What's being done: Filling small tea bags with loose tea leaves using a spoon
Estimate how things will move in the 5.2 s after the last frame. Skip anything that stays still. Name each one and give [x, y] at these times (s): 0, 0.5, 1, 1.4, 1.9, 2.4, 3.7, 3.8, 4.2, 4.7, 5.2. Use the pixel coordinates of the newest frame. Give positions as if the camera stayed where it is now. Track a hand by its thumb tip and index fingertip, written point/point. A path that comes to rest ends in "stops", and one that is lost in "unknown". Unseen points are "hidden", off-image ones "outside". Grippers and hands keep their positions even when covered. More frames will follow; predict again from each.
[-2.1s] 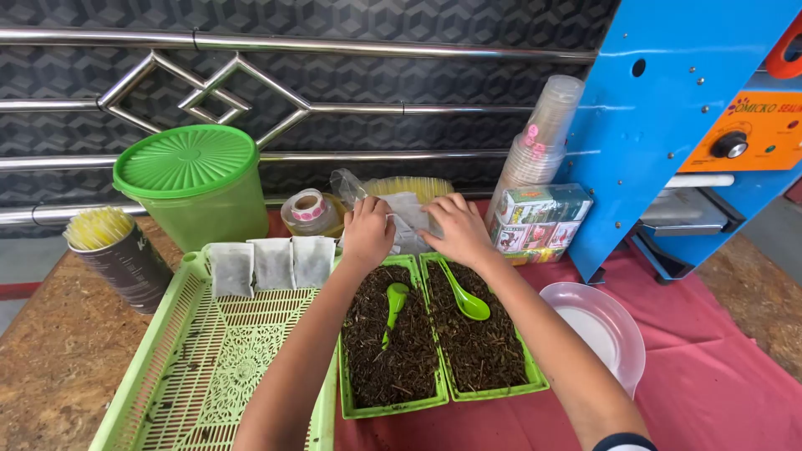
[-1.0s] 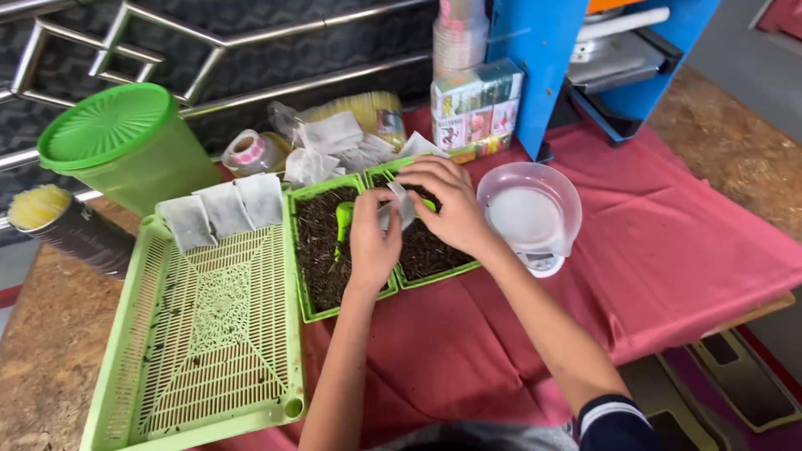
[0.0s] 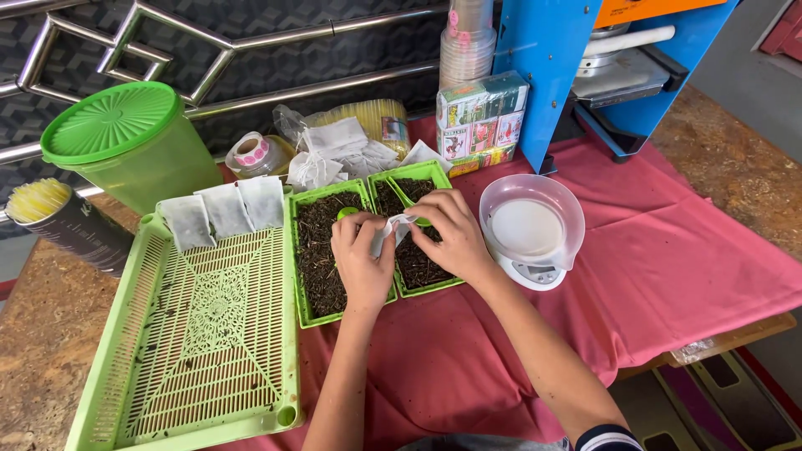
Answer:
left hand: [392, 227]/[387, 231] [389, 230]/[388, 231] [392, 237]/[393, 220] [387, 233]/[386, 210] [382, 238]/[379, 212] [391, 228]/[394, 210] [389, 227]/[392, 219] [387, 226]/[392, 219] [389, 228]/[392, 221] [381, 226]/[388, 214] [377, 223]/[376, 217]
right hand: [413, 221]/[407, 211] [410, 222]/[412, 214] [409, 234]/[411, 233] [413, 235]/[415, 232] [419, 235]/[423, 231] [415, 250]/[419, 246] [406, 232]/[404, 227] [404, 235]/[402, 230] [403, 234]/[402, 230] [409, 227]/[402, 225] [408, 230]/[399, 224]

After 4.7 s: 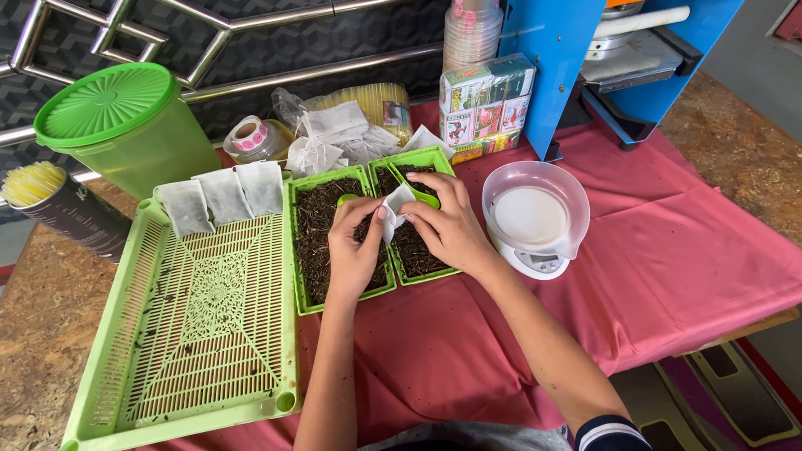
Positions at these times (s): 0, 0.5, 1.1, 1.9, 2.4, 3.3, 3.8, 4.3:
white drawstring tea bag: [395, 212] [389, 215] [365, 206] [370, 207] [372, 209] stops
green plastic spoon: [412, 189] [412, 189] [405, 194] [414, 187] [406, 219] [409, 201] [417, 200] [420, 203]
left hand: [380, 212]/[387, 200] [377, 209]/[375, 202] [348, 203]/[347, 198] [352, 203]/[351, 198] [354, 205]/[352, 199] [352, 205]/[353, 196] [355, 207]/[362, 193] [357, 206]/[363, 194]
right hand: [409, 214]/[401, 211] [408, 216]/[398, 210] [393, 178]/[405, 179] [428, 178]/[426, 170] [415, 206]/[406, 195] [430, 206]/[425, 201] [426, 194]/[426, 191] [426, 192]/[436, 189]

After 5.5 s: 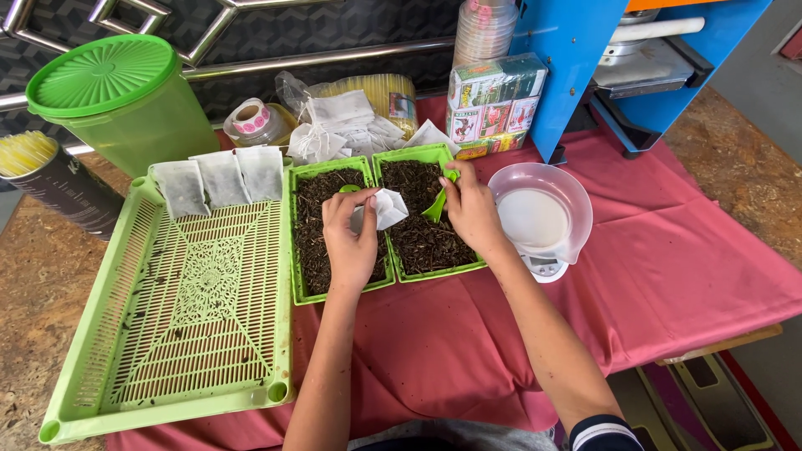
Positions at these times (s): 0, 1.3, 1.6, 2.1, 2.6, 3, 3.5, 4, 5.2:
white drawstring tea bag: [387, 209] [384, 215] [387, 215] [392, 220] [397, 220] stops
green plastic spoon: [441, 198] [440, 204] [449, 194] [442, 197] [444, 193] [441, 196] [432, 198] [423, 203] [421, 198]
left hand: [371, 203]/[379, 191] [378, 209]/[381, 202] [378, 208]/[382, 201] [394, 211]/[399, 202] [412, 222]/[406, 198] [420, 230]/[403, 188] [422, 230]/[399, 186] [420, 230]/[398, 194] [411, 231]/[396, 206]
right hand: [444, 181]/[445, 170] [472, 165]/[460, 175] [488, 162]/[475, 168] [480, 164]/[466, 171] [484, 164]/[470, 171] [479, 166]/[465, 172] [459, 171]/[448, 178] [447, 174]/[440, 180] [435, 178]/[426, 185]

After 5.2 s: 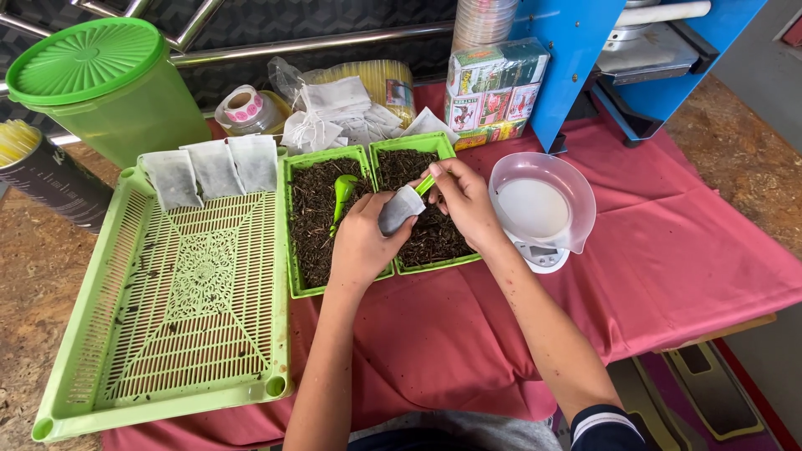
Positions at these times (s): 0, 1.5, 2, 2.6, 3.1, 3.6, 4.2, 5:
white drawstring tea bag: [400, 210] [374, 205] [367, 203] [367, 201] [368, 201] [370, 199] [382, 205] [390, 208]
green plastic spoon: [421, 188] [403, 172] [396, 162] [449, 152] [434, 188] [438, 187] [448, 169] [420, 191]
left hand: [411, 221]/[395, 196] [393, 198]/[376, 194] [389, 195]/[374, 193] [388, 196]/[371, 192] [387, 198]/[370, 191] [386, 203]/[367, 188] [392, 214]/[373, 192] [398, 225]/[379, 194]
right hand: [435, 167]/[426, 174] [443, 167]/[434, 162] [448, 165]/[435, 157] [455, 158]/[450, 145] [438, 170]/[436, 180] [465, 156]/[451, 175] [492, 139]/[468, 155] [443, 161]/[427, 177]

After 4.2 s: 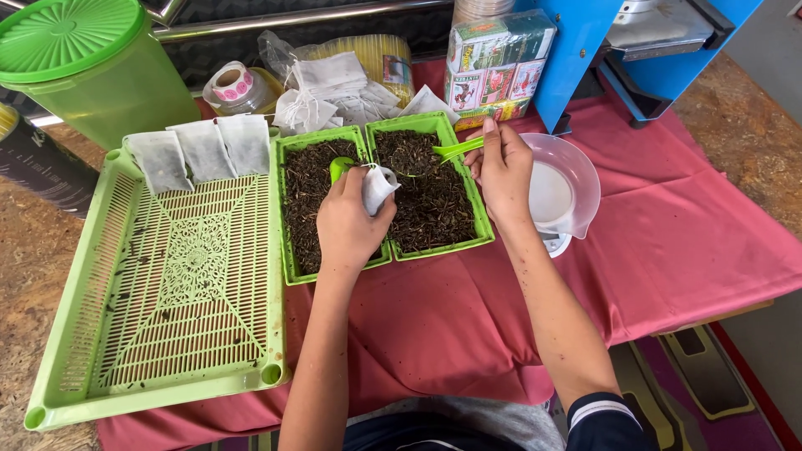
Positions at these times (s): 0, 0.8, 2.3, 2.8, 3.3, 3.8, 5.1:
white drawstring tea bag: [378, 189] [386, 193] [367, 189] [361, 197] [374, 202] [392, 168] [389, 150]
green plastic spoon: [447, 152] [417, 175] [451, 169] [438, 160] [427, 150] stops
left hand: [389, 199]/[369, 176] [396, 210]/[376, 178] [373, 180]/[368, 177] [343, 189]/[378, 170] [353, 173]/[369, 155] [396, 185]/[391, 166] [395, 182]/[382, 165]
right hand: [494, 120]/[469, 136] [443, 143]/[426, 160] [457, 131]/[452, 135] [417, 165]/[446, 112] [411, 179]/[400, 148] [405, 187]/[411, 173] [408, 177]/[410, 152]

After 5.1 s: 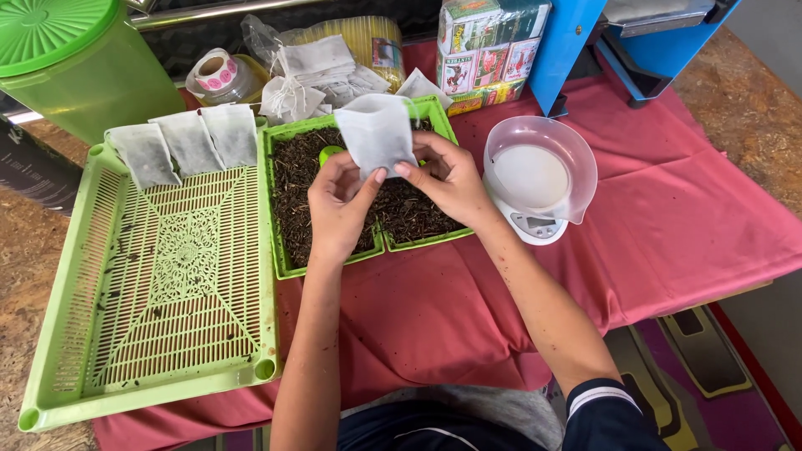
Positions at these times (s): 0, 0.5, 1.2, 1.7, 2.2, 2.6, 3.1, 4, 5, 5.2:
white drawstring tea bag: [377, 138] [380, 133] [347, 137] [344, 156] [347, 171] [351, 179] [338, 150] [377, 168] [358, 157] [359, 154]
green plastic spoon: [417, 130] [417, 130] [417, 130] [400, 158] [403, 137] [419, 152] [437, 138] [424, 113] [418, 137] [418, 137]
left hand: [385, 171]/[371, 154] [381, 170]/[369, 151] [359, 162]/[337, 137] [337, 177]/[332, 145] [329, 184]/[335, 151] [337, 185]/[346, 156] [341, 180]/[325, 150] [365, 186]/[369, 167] [359, 178]/[348, 154] [363, 176]/[352, 151]
right hand: [398, 166]/[399, 140] [398, 168]/[397, 158] [400, 145]/[396, 142] [398, 145]/[413, 139] [423, 139]/[429, 128] [422, 148]/[420, 140] [462, 120]/[461, 113] [453, 115]/[450, 105] [386, 183]/[377, 157] [395, 166]/[384, 154]

